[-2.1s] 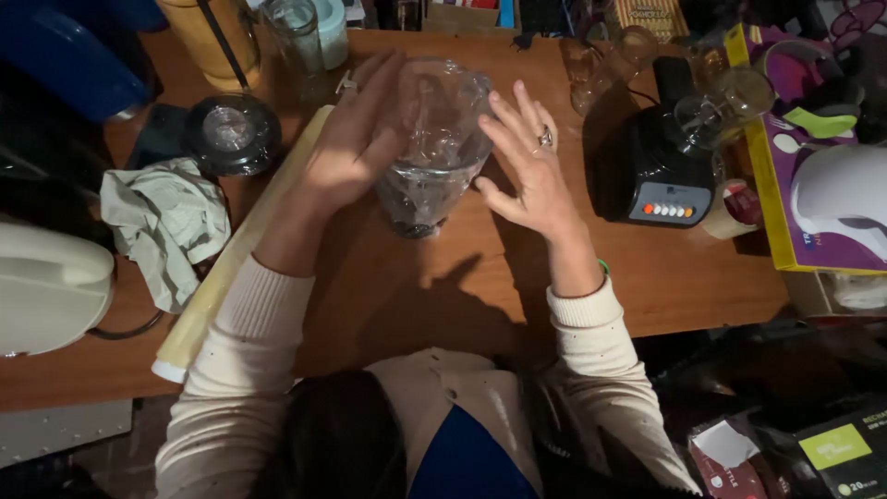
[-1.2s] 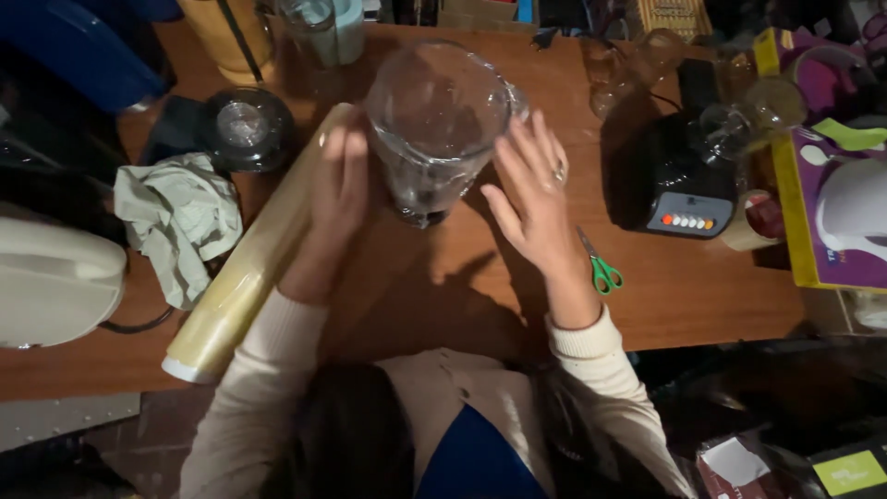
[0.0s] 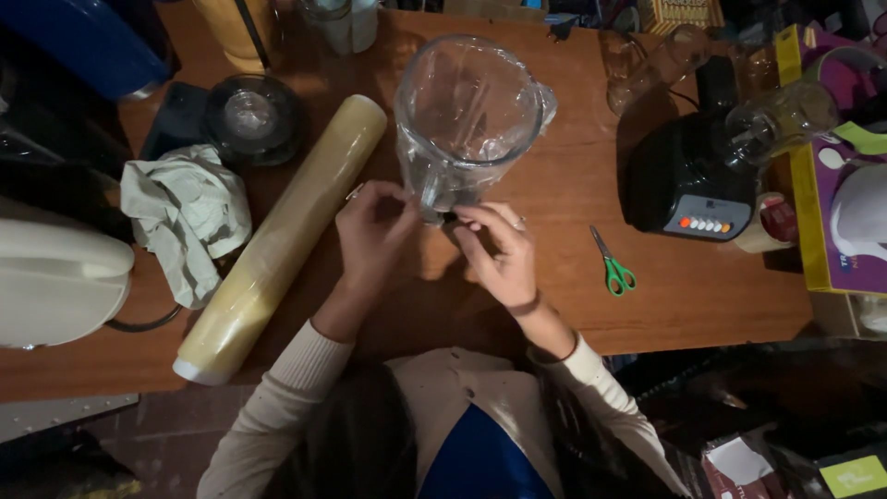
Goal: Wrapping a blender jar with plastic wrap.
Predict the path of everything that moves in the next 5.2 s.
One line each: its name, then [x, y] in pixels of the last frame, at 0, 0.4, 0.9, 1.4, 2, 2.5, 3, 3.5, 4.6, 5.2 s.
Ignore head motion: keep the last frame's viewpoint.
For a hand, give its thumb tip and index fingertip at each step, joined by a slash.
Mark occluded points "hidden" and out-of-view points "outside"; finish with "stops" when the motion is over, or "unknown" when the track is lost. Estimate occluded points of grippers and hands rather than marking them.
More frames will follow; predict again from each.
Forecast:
clear blender jar covered in plastic wrap: [464, 125] [464, 125] [458, 128] [463, 133] [481, 136] [486, 134] [490, 132] [492, 128] [500, 129] [489, 125]
left hand: [419, 205]/[406, 198] [417, 216]/[409, 208] [435, 227]/[417, 209] [442, 217]/[429, 221] [476, 228]/[466, 222] [497, 195]/[496, 175] [498, 195]/[495, 175] [493, 189]/[494, 176] [482, 186]/[497, 183] [427, 182]/[481, 140]
right hand: [454, 229]/[455, 210] [421, 214]/[417, 205] [455, 213]/[449, 213] [481, 206]/[472, 219] [534, 205]/[522, 202] [532, 190]/[523, 190] [532, 208]/[526, 203] [540, 187]/[528, 186] [500, 184]/[500, 170] [529, 166]/[521, 143]

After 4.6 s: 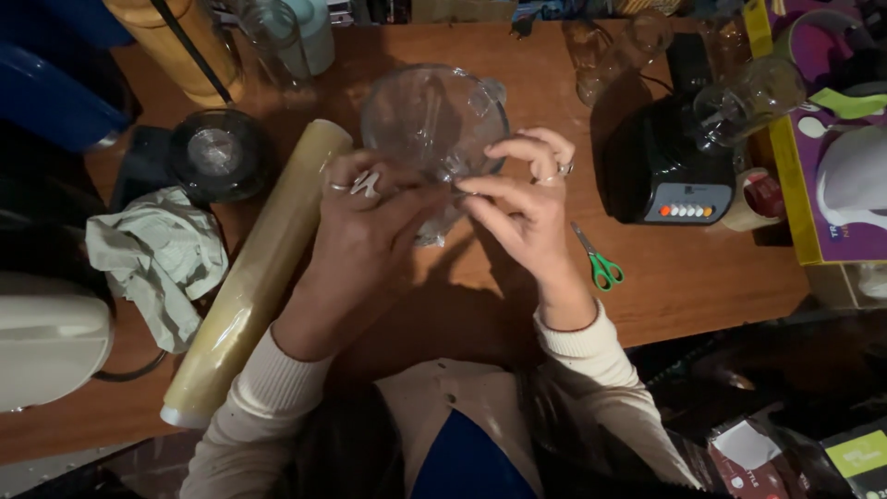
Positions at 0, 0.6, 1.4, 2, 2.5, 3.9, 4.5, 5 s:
left hand: [437, 199]/[452, 194] [388, 198]/[432, 152] [410, 196]/[407, 174] [415, 193]/[406, 168] [418, 201]/[403, 179] [432, 218]/[401, 189] [426, 269]/[369, 204] [441, 288]/[379, 205]
right hand: [461, 191]/[460, 178] [491, 169]/[478, 148] [444, 183]/[513, 105] [464, 220]/[474, 205] [449, 214]/[461, 214] [442, 242]/[453, 243] [431, 256]/[453, 208] [443, 255]/[461, 216]

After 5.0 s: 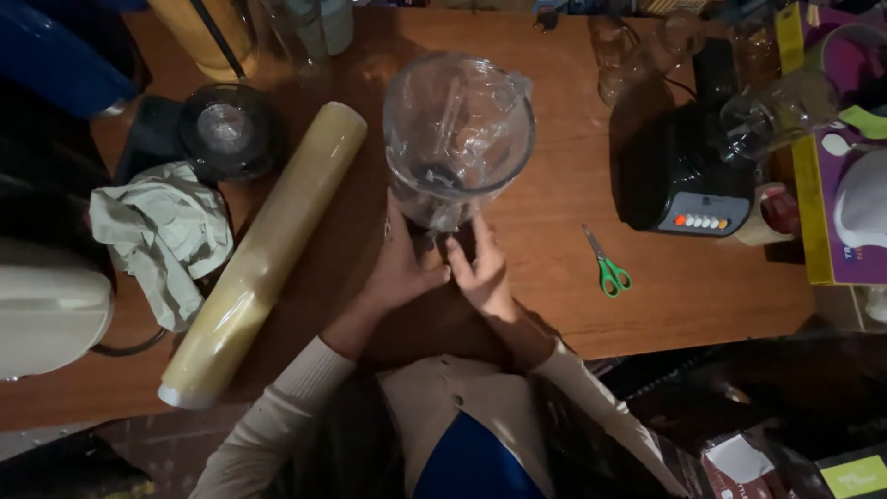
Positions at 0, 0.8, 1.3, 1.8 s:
dark smartphone: [151, 134] [161, 110] [162, 118] [153, 111]
left hand: [447, 279]/[391, 190] [140, 126]/[137, 132] [178, 173]/[138, 151] [199, 154]/[96, 127]

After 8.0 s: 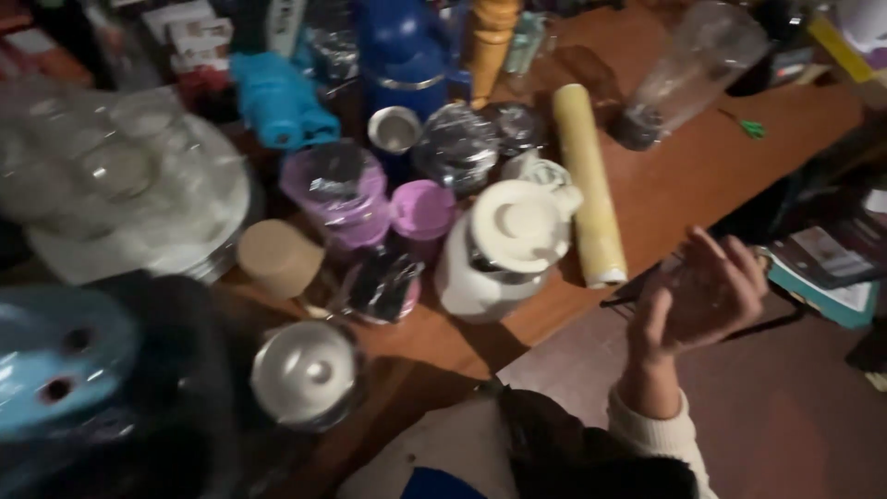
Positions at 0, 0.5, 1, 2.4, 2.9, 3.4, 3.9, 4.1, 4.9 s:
clear blender jar covered in plastic wrap: [690, 75] [690, 75] [690, 75] [796, 48] [771, 47] [788, 34] [777, 43] [796, 47] [815, 89]
right hand: [670, 282]/[727, 259] [721, 211]/[769, 193] [711, 171]/[723, 156] [718, 146]/[719, 140] [714, 147]/[714, 148] [720, 158]/[714, 150] [724, 151]/[710, 147] [755, 142]/[741, 134] [769, 141]/[767, 122]

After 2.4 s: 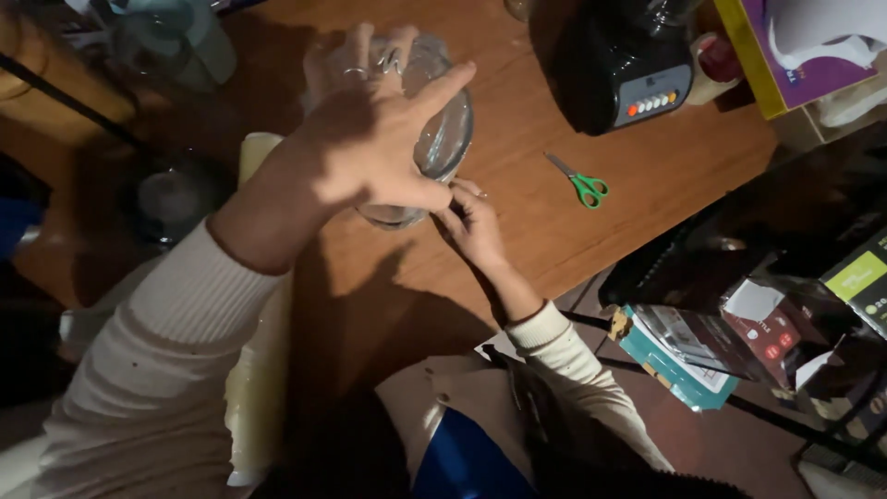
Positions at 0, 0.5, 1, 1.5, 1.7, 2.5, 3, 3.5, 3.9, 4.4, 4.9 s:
clear blender jar covered in plastic wrap: [402, 136] [371, 128] [370, 117] [379, 121] [396, 137] [434, 216] [438, 258] [436, 210] [422, 218] [418, 224] [412, 207]
left hand: [438, 202]/[464, 66] [397, 152]/[410, 14] [378, 114]/[392, 35] [377, 120]/outside [387, 158]/[364, 9] [413, 304]/[328, 209] [377, 303]/[317, 229] [359, 150]/[375, 132] [358, 157]/[374, 116] [449, 155]/[420, 104] [451, 283]/[465, 267]
right hand: [434, 210]/[438, 199] [438, 205]/[438, 206] [436, 228]/[436, 212] [441, 218]/[436, 203] [479, 208]/[471, 189] [515, 194]/[512, 166] [554, 232]/[535, 221] [533, 294]/[518, 275] [488, 324]/[486, 308] [468, 321]/[463, 298] [470, 302]/[473, 285]

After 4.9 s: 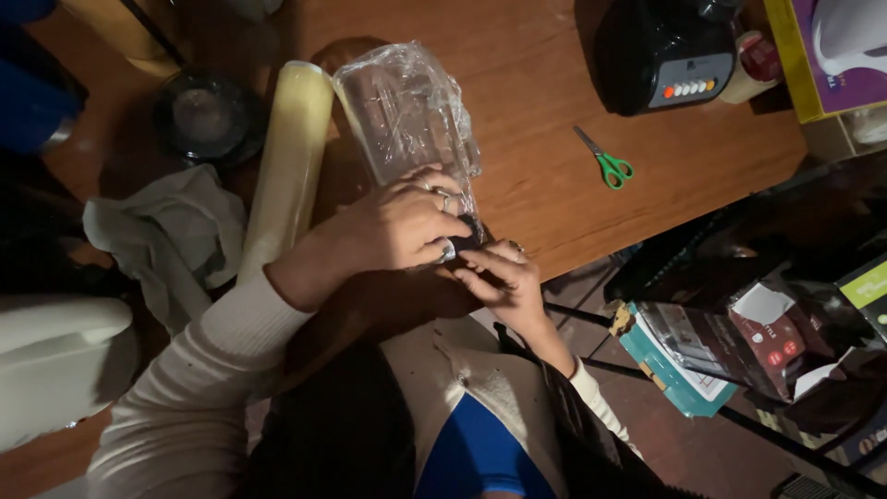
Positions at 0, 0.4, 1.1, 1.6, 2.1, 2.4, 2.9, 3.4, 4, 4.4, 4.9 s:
left hand: [442, 246]/[459, 234] [457, 268]/[456, 262] [456, 272]/[446, 261] [461, 274]/[450, 261] [470, 259]/[459, 254] [472, 250]/[462, 243] [471, 252]/[464, 243] [455, 264]/[452, 238] [479, 234]/[459, 222] [496, 241]/[477, 215] [498, 225]/[498, 205]
right hand: [458, 271]/[464, 253] [452, 273]/[462, 259] [458, 294]/[464, 274] [479, 289]/[479, 283] [496, 275]/[496, 267] [454, 301]/[466, 290] [503, 269]/[514, 275] [529, 247]/[532, 246] [530, 229]/[525, 229] [530, 227]/[526, 227] [525, 223]/[522, 224]

